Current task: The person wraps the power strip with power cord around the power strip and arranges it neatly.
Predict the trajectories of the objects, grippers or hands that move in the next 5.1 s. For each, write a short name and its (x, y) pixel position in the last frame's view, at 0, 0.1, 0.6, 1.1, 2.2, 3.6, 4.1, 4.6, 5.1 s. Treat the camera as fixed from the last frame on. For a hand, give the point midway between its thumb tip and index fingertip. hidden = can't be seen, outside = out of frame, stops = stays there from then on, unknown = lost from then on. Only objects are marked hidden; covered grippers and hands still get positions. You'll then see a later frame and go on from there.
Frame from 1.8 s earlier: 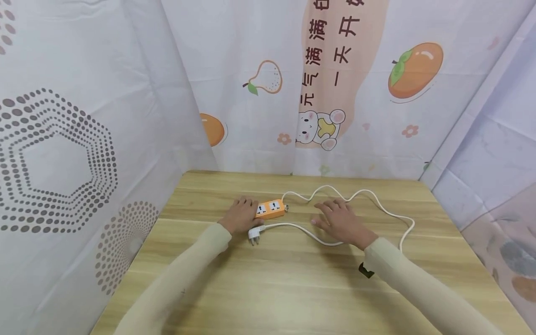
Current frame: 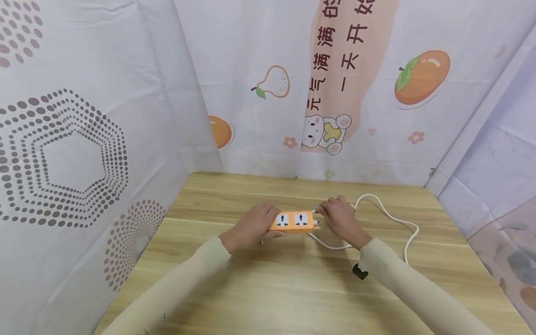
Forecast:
orange power strip with white cord: (286, 221) (287, 226) (283, 228) (284, 226) (278, 216) (282, 225) (282, 245) (283, 246) (281, 234)
left hand: (280, 228) (282, 231) (279, 235) (279, 232) (275, 224) (279, 226) (277, 251) (281, 253) (279, 238)
right hand: (316, 212) (315, 214) (307, 214) (303, 218) (301, 224) (305, 226) (309, 234) (304, 231) (303, 222)

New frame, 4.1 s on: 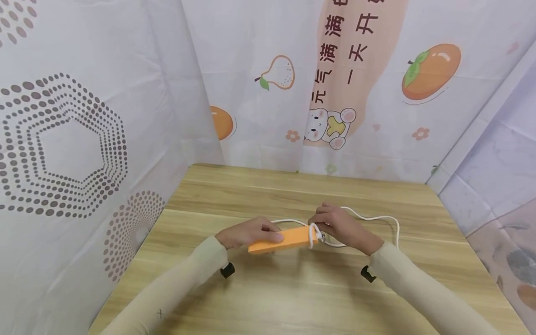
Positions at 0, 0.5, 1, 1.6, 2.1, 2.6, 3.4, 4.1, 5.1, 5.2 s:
orange power strip with white cord: (284, 240) (285, 241) (284, 229) (282, 222) (282, 219) (280, 216) (285, 238) (292, 253) (292, 244) (292, 243)
left hand: (279, 246) (283, 248) (281, 233) (279, 225) (282, 222) (280, 216) (282, 244) (287, 261) (288, 250) (287, 249)
right hand: (311, 230) (306, 227) (305, 218) (307, 218) (311, 220) (310, 230) (307, 241) (310, 245) (308, 236) (307, 235)

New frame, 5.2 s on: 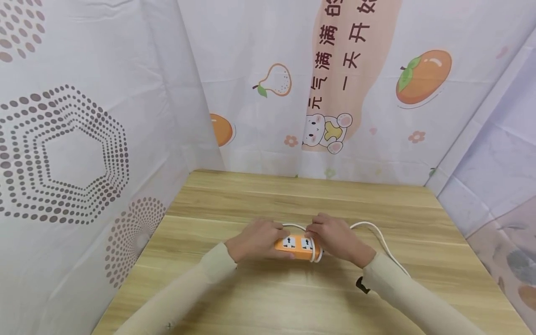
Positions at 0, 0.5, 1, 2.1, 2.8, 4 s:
orange power strip with white cord: (291, 246) (287, 236) (284, 227) (287, 224) (287, 230) (288, 247)
left hand: (286, 252) (284, 241) (280, 232) (285, 226) (285, 235) (288, 251)
right hand: (306, 238) (305, 232) (305, 231) (307, 239) (309, 242) (309, 248)

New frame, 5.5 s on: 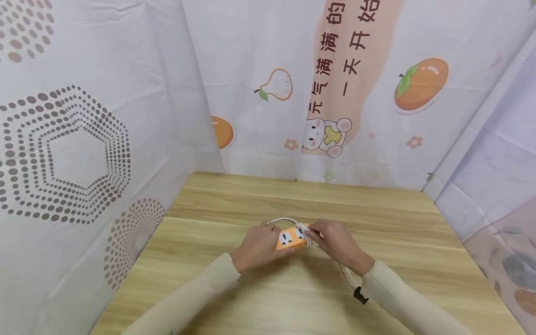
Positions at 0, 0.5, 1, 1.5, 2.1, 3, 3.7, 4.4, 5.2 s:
orange power strip with white cord: (286, 239) (282, 227) (281, 224) (284, 224) (290, 235) (296, 255) (295, 273) (294, 264) (288, 245)
left hand: (283, 247) (278, 236) (279, 235) (281, 231) (290, 241) (296, 260) (289, 283) (286, 273) (281, 256)
right hand: (305, 237) (309, 239) (307, 241) (309, 243) (306, 248) (312, 255) (310, 259) (308, 252) (303, 245)

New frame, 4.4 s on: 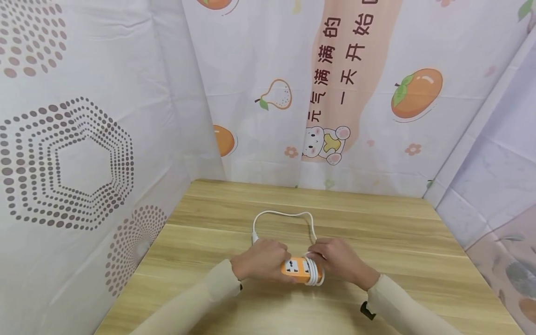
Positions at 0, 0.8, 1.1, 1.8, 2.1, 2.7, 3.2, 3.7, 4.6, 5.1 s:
orange power strip with white cord: (293, 270) (288, 251) (286, 247) (284, 233) (284, 229) (284, 231) (289, 235) (296, 258) (294, 276) (290, 260)
left hand: (285, 279) (281, 262) (280, 256) (278, 244) (281, 239) (283, 236) (289, 237) (296, 264) (285, 282) (284, 268)
right hand: (307, 258) (302, 251) stops

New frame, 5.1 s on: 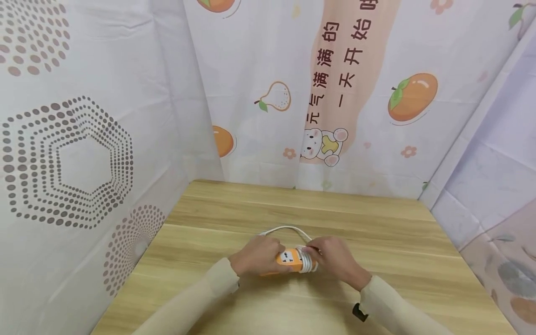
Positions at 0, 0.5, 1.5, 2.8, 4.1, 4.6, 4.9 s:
orange power strip with white cord: (288, 261) (283, 247) (282, 235) (288, 236) (293, 275) (291, 255) (288, 248)
left hand: (283, 269) (279, 257) (281, 242) (287, 241) (286, 282) (285, 266) (285, 259)

